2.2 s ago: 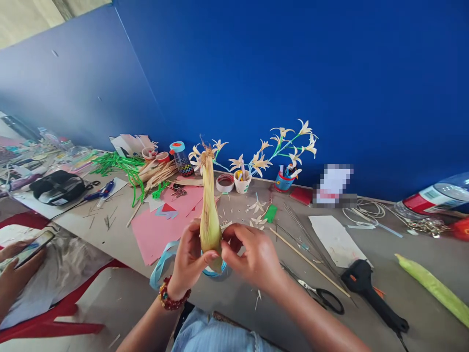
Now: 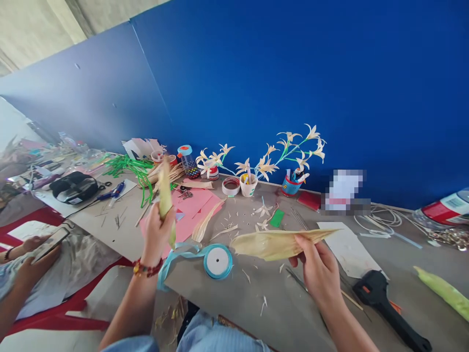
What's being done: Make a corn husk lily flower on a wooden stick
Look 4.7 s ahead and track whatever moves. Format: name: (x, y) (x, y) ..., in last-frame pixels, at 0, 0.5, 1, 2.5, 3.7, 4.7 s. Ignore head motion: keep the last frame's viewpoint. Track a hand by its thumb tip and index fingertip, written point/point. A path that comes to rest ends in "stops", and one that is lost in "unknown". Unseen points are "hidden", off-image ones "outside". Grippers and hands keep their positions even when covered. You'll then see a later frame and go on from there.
pale green corn husk bundle: (166, 203) (193, 209) (188, 222) stops
broad pale corn husk leaf: (278, 243) (278, 265) (274, 267) (295, 317) (283, 294) (285, 294)
left hand: (173, 208)/(171, 210) (199, 212)/(193, 208) (271, 269)/(259, 274) (286, 285)/(283, 278) (272, 262)/(274, 264) (278, 275)/(271, 277)
right hand: (297, 235)/(296, 248) (296, 250)/(295, 263) (282, 268)/(279, 270) (314, 302)/(304, 290) (295, 275)/(296, 281) (285, 280)/(278, 268)

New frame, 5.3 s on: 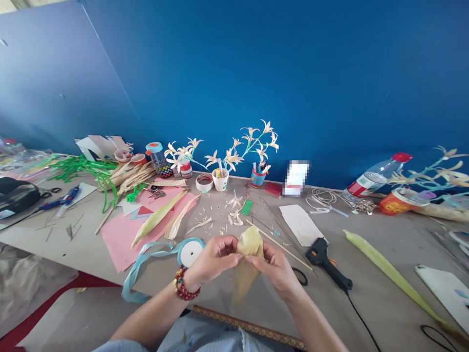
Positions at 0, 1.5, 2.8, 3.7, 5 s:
broad pale corn husk leaf: (248, 259) (295, 268) (178, 208) stops
narrow corn husk strip: hidden (162, 212) (249, 259) (259, 266) (242, 275)
black-handled scissors: (292, 270) (292, 270) (292, 270) (292, 270) (272, 304)
left hand: (245, 257)/(239, 258) (170, 218)/(170, 220) (232, 258)/(234, 271) (249, 264)/(247, 276) (224, 270)/(232, 279)
right hand: (246, 256)/(242, 250) (296, 242)/(297, 247) (263, 257)/(257, 256) (275, 270)/(272, 266) (284, 338)/(291, 323)

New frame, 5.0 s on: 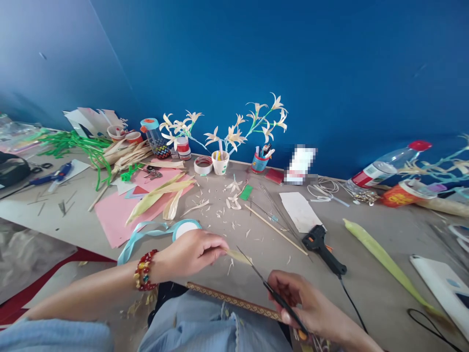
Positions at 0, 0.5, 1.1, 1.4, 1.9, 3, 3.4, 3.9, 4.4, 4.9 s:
narrow corn husk strip: (237, 256) (235, 259) (224, 269) (225, 272) (220, 265) (225, 270) (225, 271) (223, 272) (219, 253) (234, 254)
black-handled scissors: (267, 285) (263, 287) (254, 291) (252, 295) (258, 297) (255, 297) (255, 295) (253, 292) (260, 266) (275, 259)
left hand: (219, 250)/(227, 260) (221, 253)/(220, 263) (210, 261)/(209, 273) (214, 265)/(205, 280) (207, 259)/(213, 265) (212, 261)/(219, 269) (213, 261)/(220, 269) (207, 263)/(217, 272) (208, 248)/(216, 256) (220, 253)/(222, 263)
right hand: (276, 315)/(284, 303) (265, 308)/(282, 305) (260, 309)/(276, 305) (258, 313)/(273, 308) (272, 324)/(283, 311) (278, 323)/(279, 310) (274, 322)/(278, 309) (264, 322)/(279, 300) (281, 280)/(279, 274) (292, 278)/(301, 279)

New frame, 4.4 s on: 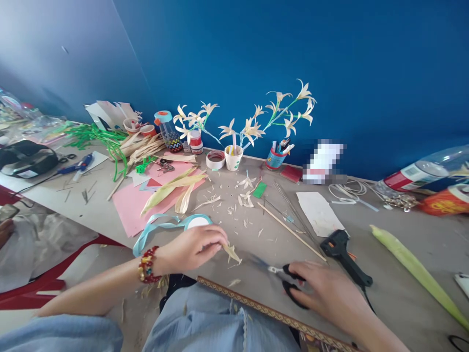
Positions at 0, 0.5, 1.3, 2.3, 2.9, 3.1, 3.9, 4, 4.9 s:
narrow corn husk strip: (232, 252) (247, 254) (265, 264) (258, 261) (259, 261) (255, 255) (255, 241) stops
black-handled scissors: (276, 270) (293, 264) (331, 287) stops
left hand: (221, 246)/(228, 255) (232, 253)/(234, 262) (253, 262)/(252, 274) (245, 258)/(240, 260) (244, 256)/(240, 262) (242, 254)/(244, 257) (251, 243)/(255, 245) (254, 245)/(253, 246) (256, 245)/(253, 247)
right hand: (296, 286)/(294, 279) (308, 285)/(318, 287) (275, 264)/(266, 266) (266, 255)/(275, 277) (258, 264)/(274, 277) (260, 257)/(271, 274) (258, 249)/(253, 268) (260, 248)/(258, 266) (263, 254)/(260, 249)

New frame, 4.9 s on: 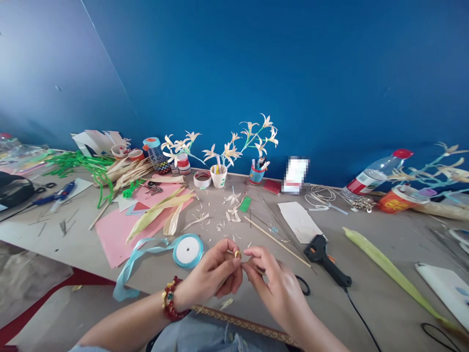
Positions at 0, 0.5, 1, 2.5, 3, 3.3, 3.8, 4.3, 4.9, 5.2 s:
narrow corn husk strip: (237, 254) (239, 257) (242, 255) (243, 261) (244, 255) (246, 253) (242, 250) (243, 251) (245, 260) (252, 257)
left hand: (239, 255)/(238, 259) (241, 262)/(239, 262) (241, 254)/(241, 258) (245, 260)/(240, 258) (246, 253)/(242, 255) (247, 252)/(244, 256) (241, 249)/(242, 254) (240, 248)/(240, 255) (247, 264)/(247, 263) (240, 262)/(244, 264)
right hand: (248, 264)/(245, 260) (248, 265)/(246, 267) (251, 263)/(248, 260) (254, 262)/(248, 262) (253, 257)/(256, 255) (254, 258)/(250, 259) (252, 255)/(244, 252) (252, 254)/(247, 259) (253, 256)/(251, 261) (261, 254)/(259, 258)

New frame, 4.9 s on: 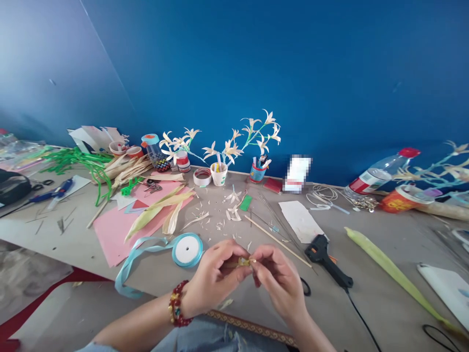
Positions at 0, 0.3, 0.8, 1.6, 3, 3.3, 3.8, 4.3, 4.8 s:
narrow corn husk strip: (245, 262) (253, 258) (255, 264) (267, 267) (264, 252) (270, 255) (286, 258) (271, 259) (251, 249)
black-handled scissors: (303, 286) (303, 286) (303, 286) (303, 286) (303, 286) (303, 286) (303, 286) (303, 286) (280, 276)
left hand: (248, 266)/(248, 264) (241, 263)/(244, 265) (247, 271)/(246, 272) (241, 268)/(241, 277) (247, 258)/(249, 265) (251, 260)/(253, 267) (264, 257)/(269, 259) (253, 257)/(256, 261) (232, 241)/(237, 246)
right hand: (253, 258)/(252, 262) (262, 256)/(260, 259) (258, 264)/(253, 268) (261, 262)/(257, 268) (261, 257)/(256, 258) (269, 256)/(267, 266) (284, 258)/(279, 261) (272, 257)/(270, 268) (295, 286)/(297, 282)

